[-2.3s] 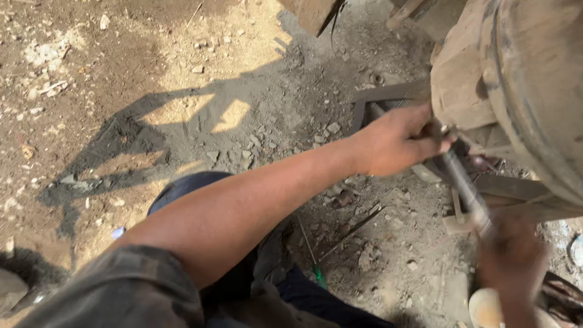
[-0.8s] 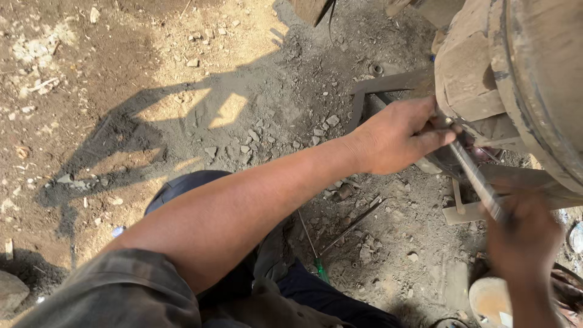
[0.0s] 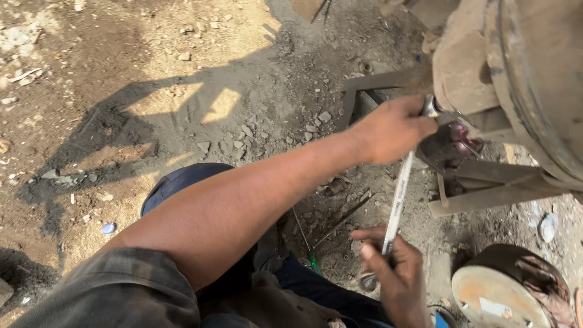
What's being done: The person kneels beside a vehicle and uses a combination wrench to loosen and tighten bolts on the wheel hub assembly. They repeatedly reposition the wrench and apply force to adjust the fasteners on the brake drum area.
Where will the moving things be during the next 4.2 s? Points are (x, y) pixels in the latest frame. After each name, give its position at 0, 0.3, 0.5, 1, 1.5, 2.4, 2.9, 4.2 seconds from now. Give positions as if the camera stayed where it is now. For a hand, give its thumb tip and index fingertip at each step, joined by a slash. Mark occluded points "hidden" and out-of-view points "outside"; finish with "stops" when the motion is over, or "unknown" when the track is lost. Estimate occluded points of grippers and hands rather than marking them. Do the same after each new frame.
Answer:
long silver ring wrench: (400, 193) (387, 194) (438, 182) (457, 136) (432, 184) (460, 169) (447, 140) (450, 182)
left hand: (428, 127)/(420, 130) (444, 128)/(434, 135) (442, 128)/(436, 125) (443, 128)/(433, 103) (443, 123)/(434, 130) (447, 128)/(437, 113) (444, 123)/(429, 109) (448, 126)/(454, 124)
right hand: (371, 246)/(361, 233) (367, 244)/(353, 225) (426, 226)/(434, 211) (476, 133)/(481, 125) (422, 255)/(434, 240) (478, 181)/(478, 186) (455, 140)/(464, 140) (450, 220)/(450, 226)

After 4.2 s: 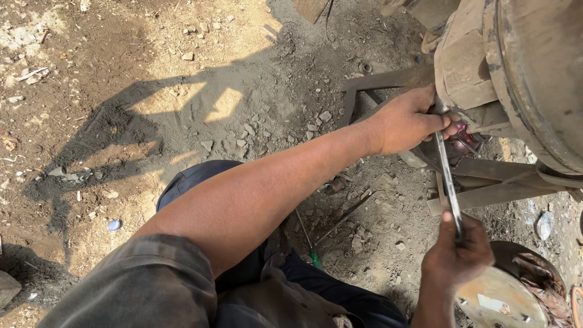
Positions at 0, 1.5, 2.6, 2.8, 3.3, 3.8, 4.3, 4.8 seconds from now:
long silver ring wrench: (448, 175) (440, 181) (452, 154) (459, 136) (429, 139) (294, 244) (298, 240) (295, 246)
left hand: (446, 120)/(452, 119) (447, 122)/(443, 125) (444, 119)/(436, 102) (441, 118)/(442, 95) (426, 58)/(426, 13) (389, 18)/(393, 7) (393, 8)/(404, 13) (438, 46)/(447, 39)
right hand: (449, 212)/(448, 217) (443, 228)/(444, 228) (448, 175)/(461, 176) (465, 149)/(477, 150) (442, 162)/(441, 158) (308, 265)/(305, 271) (312, 267)/(311, 282) (308, 272)/(308, 282)

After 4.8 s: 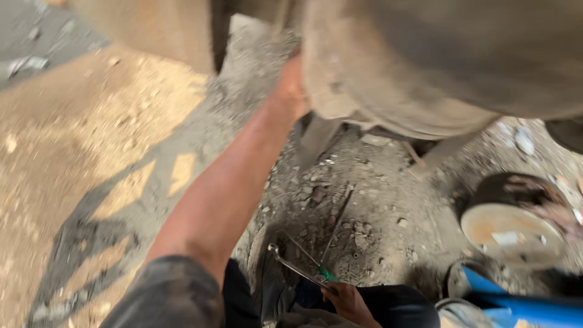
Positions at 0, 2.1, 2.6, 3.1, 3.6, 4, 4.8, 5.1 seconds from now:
long silver ring wrench: (302, 272) (333, 115) (306, 129) (298, 100) (392, 87) (382, 97) (337, 101) (393, 78)
right hand: (324, 291)/(329, 300) (353, 136)/(333, 159) (319, 120)/(310, 144) (315, 114)/(313, 140) (419, 119)/(404, 141) (405, 128)/(391, 148) (324, 137)/(307, 148) (410, 123)/(418, 116)

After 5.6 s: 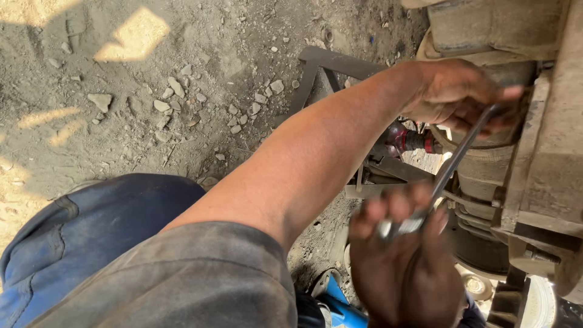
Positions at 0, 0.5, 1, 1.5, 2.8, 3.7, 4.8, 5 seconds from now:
long silver ring wrench: (454, 161) (472, 125) (448, 173) (490, 145) (468, 142) (470, 166) (495, 170) (499, 183)
left hand: (522, 91)/(512, 111) (524, 84)/(506, 107) (528, 91)/(513, 113) (535, 87)/(540, 102) (533, 84)/(521, 110) (520, 96)/(522, 85) (561, 84)/(554, 102) (555, 104)/(561, 97)
right hand: (434, 222)/(407, 219) (469, 160)/(445, 152) (431, 226)/(400, 217) (461, 203)/(452, 205) (466, 178)/(442, 188) (445, 199)/(440, 219) (494, 221)/(460, 234) (458, 239)/(454, 246)

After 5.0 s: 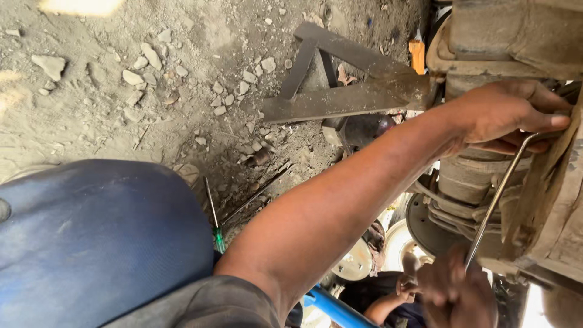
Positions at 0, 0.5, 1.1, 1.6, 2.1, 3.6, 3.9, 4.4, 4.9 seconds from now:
long silver ring wrench: (496, 199) (460, 203) (509, 178) (496, 177) (506, 196) (472, 168) (482, 201) (514, 169) (492, 197)
left hand: (560, 122)/(563, 115) (524, 112)/(523, 116) (547, 100)/(550, 114) (550, 104)/(542, 91) (546, 107)/(541, 119) (540, 110)/(543, 85) (545, 117)/(532, 119) (555, 112)/(556, 118) (559, 113)/(556, 103)
right hand: (456, 256)/(449, 260) (453, 263)/(429, 260) (498, 210)/(487, 217) (441, 200)/(444, 220) (485, 280)/(452, 279) (431, 195)/(424, 208) (441, 263)/(417, 264) (517, 244)/(480, 249) (449, 268)/(433, 269)

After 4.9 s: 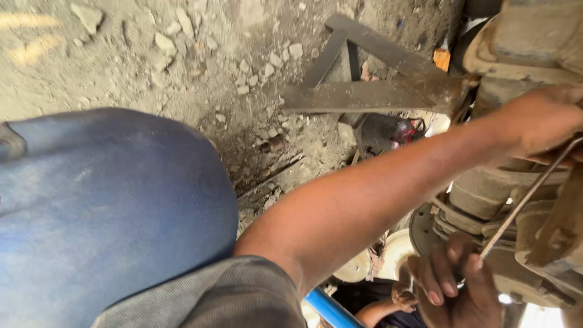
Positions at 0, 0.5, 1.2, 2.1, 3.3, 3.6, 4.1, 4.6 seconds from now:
long silver ring wrench: (522, 202) (514, 201) (506, 191) (492, 236) (459, 247) (492, 215) hidden hidden
left hand: outside outside/(579, 121) (582, 137)/(579, 118) outside (497, 194)/(489, 181) (497, 237)/(484, 211) (468, 212)/(458, 203) (488, 189)/(474, 181)
right hand: (474, 265)/(455, 265) (467, 226)/(470, 214) (455, 217)/(448, 211) (445, 254)/(444, 225) (449, 286)/(438, 268) (476, 278)/(464, 254) (452, 214)/(437, 196) (466, 210)/(455, 203)

